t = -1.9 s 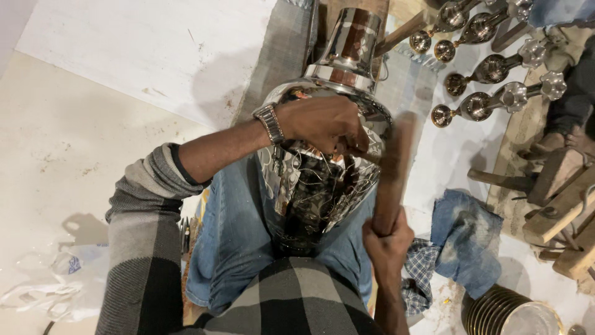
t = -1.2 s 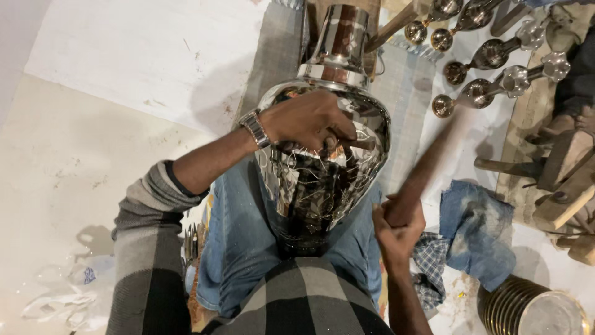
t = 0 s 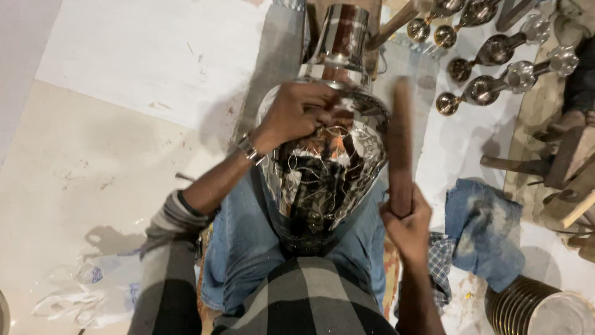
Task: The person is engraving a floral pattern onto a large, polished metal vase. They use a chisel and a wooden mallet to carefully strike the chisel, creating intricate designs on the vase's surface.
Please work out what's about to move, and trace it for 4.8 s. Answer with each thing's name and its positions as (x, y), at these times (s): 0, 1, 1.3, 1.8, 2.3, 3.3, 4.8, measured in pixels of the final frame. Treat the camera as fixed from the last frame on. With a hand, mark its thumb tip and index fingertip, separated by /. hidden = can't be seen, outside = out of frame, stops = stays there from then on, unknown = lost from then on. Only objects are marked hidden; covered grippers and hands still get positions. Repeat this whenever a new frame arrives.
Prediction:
wooden mallet stick: (401, 149) (388, 195) (379, 196) (374, 217) (365, 221) (366, 219) (375, 237)
flat metal chisel: (327, 110) (263, 115) (212, 181) (223, 202) (191, 235) (202, 226) (203, 227)
left hand: (331, 113)/(339, 106) (282, 120)/(274, 106) (233, 178)/(226, 172) (232, 206)/(227, 198) (192, 239)/(188, 236) (214, 245)/(209, 241) (178, 216)/(173, 212)
right hand: (385, 210)/(392, 197) (354, 205)/(355, 206) (352, 204)/(353, 205) (357, 216)/(354, 215) (354, 216)/(353, 213) (356, 216)/(354, 214) (360, 246)/(362, 245)

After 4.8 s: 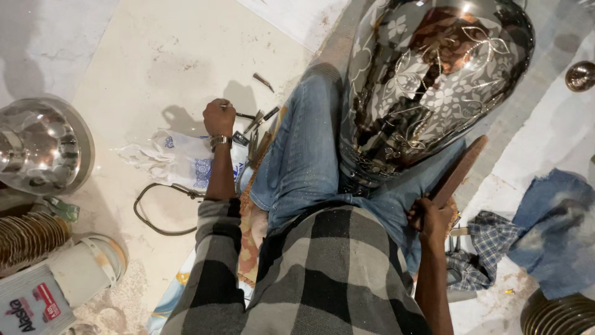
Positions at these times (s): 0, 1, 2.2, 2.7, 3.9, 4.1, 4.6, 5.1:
wooden mallet stick: (456, 177) (461, 196) stops
pointed dark metal chisel: (238, 114) (287, 90) (357, 71) (370, 83) (302, 92) (304, 90) stops
small wooden-handled brush: (458, 233) (455, 222) (439, 234) (453, 150) (498, 93) (462, 104) (463, 100) (454, 84)
left hand: (233, 94)/(229, 89) (331, 91)/(336, 83) (407, 74)/(409, 67) (428, 76)/(431, 67) (318, 79)/(325, 85) (316, 78)/(324, 82) stops
right hand: (419, 193)/(421, 194) (461, 207)/(473, 215) (459, 240)/(463, 242) (469, 150)/(466, 144) (516, 82)/(488, 99) (501, 74)/(483, 77) (470, 83)/(468, 92) (485, 66)/(468, 67)

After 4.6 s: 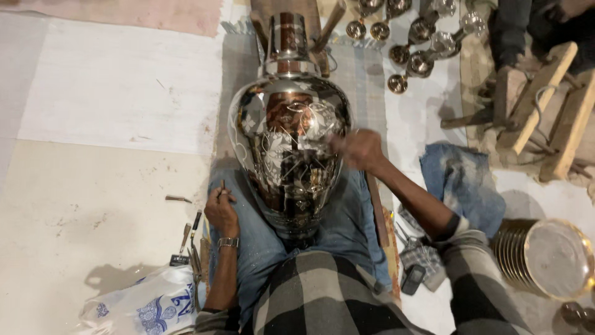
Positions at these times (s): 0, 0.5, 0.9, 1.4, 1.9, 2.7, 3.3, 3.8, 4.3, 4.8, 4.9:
pointed dark metal chisel: (223, 189) (223, 188) (219, 188) (217, 191) (219, 191) (227, 187) (227, 188) (223, 188) (217, 204) (238, 221) (240, 211)
small wooden-handled brush: (335, 142) (322, 136) (319, 119) (288, 113) (312, 191) (332, 170) (304, 154) (290, 163) (316, 184) (389, 211) (393, 213)
left hand: (221, 181)/(228, 180) (219, 180)/(229, 179) (217, 178)/(225, 178) (214, 178)/(223, 179) (218, 181)/(227, 183) (227, 179)/(234, 179) (226, 178)/(233, 179) (222, 178)/(230, 179) (213, 192)/(221, 190) (233, 211)/(242, 207) (241, 201)/(240, 191)
right hand: (324, 137)/(330, 139) (324, 124)/(317, 127) (306, 112)/(293, 106) (297, 146)/(272, 136) (306, 192)/(289, 190) (335, 159)/(333, 162) (321, 139)/(312, 131) (289, 164)/(285, 158) (321, 193)/(309, 187) (377, 214)/(390, 201) (335, 228)/(354, 202)

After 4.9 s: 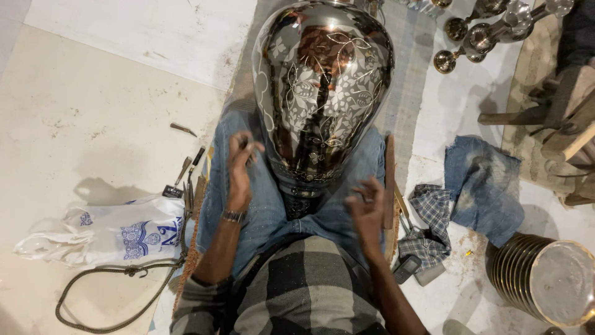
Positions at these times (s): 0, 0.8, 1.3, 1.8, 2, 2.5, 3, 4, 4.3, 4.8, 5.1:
large engraved metal vase: (322, 84) (325, 95) (323, 85) (324, 104) (322, 106) (320, 106) (326, 97) (315, 103) (326, 113) (324, 99) (325, 88)
wooden mallet stick: (389, 181) (389, 181) (389, 181) (389, 181) (389, 181) (389, 181) (389, 181) (389, 181) (389, 181) (405, 169) (408, 170)
left hand: (251, 135)/(252, 126) (338, 8)/outside outside outside outside outside outside (338, 5)/(332, 1) (360, 27)/(354, 12) (342, 5)/outside (295, 29)/(310, 24)
right hand: (344, 192)/(371, 171) (275, 205)/(323, 174) (267, 210)/(303, 184) (255, 244)/(295, 208) (338, 222)/(331, 207) (386, 234)/(389, 229) (385, 267)/(388, 260) (385, 262)/(389, 256) (414, 233)/(411, 228) (401, 171)/(419, 165) (405, 171)/(425, 169)

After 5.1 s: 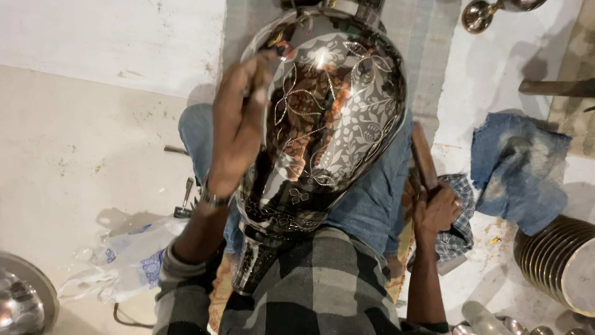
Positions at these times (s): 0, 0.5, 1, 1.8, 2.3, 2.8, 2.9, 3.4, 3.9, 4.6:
wooden mallet stick: (426, 167) (422, 164) (400, 118) (267, 90) (224, 68) (289, 109) (245, 70) (259, 53) (297, 106) (381, 57)
pointed dark metal chisel: hidden (284, 135) (275, 128) (280, 134) (285, 132) (292, 136) (293, 131) (300, 131) (303, 135) (279, 118)
left hand: (260, 87)/(274, 86) (296, 133)/(294, 121) (288, 136)/(273, 111) (284, 144)/(269, 120) (281, 141)/(284, 133) (290, 137)/(298, 124) (291, 137)/(299, 122) (292, 139)/(300, 130) (297, 141)/(307, 130) (288, 132)/(284, 107)
right hand: (420, 178)/(444, 175) (379, 203)/(388, 195) (382, 171)/(396, 173) (344, 103)/(338, 79) (348, 101)/(338, 75) (356, 111)/(352, 86) (348, 107)/(346, 83) (369, 116)/(359, 101) (383, 125)/(382, 103) (374, 142)/(380, 127)

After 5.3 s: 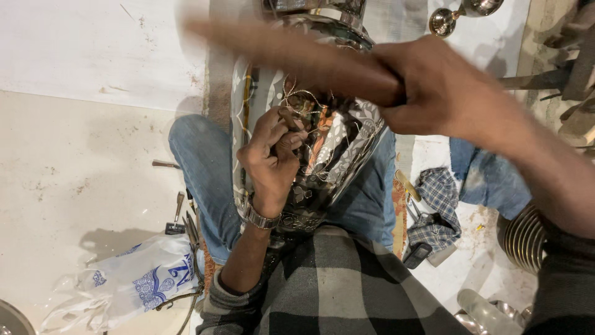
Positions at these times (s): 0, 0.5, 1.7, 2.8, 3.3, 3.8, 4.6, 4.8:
wooden mallet stick: (297, 58) (314, 84) (379, 64) (264, 86) (248, 94) (287, 135) (320, 152) (377, 103)
pointed dark metal chisel: (291, 121) (303, 120) (312, 129) (297, 145) (299, 150) (297, 161) (274, 152) (269, 151)
left hand: (287, 130)/(283, 105) (290, 127)/(302, 105) (293, 141)/(309, 118) (287, 156)/(282, 135) (293, 157)/(290, 138) (295, 159)/(288, 142) (297, 165)/(302, 154) (280, 152)/(268, 139)
right hand: (387, 113)/(382, 96) (399, 111)/(402, 99) (395, 130)/(397, 121) (370, 125)/(368, 104) (376, 131)/(363, 118) (370, 135)/(365, 115) (401, 150)/(396, 139) (380, 156)/(394, 144)

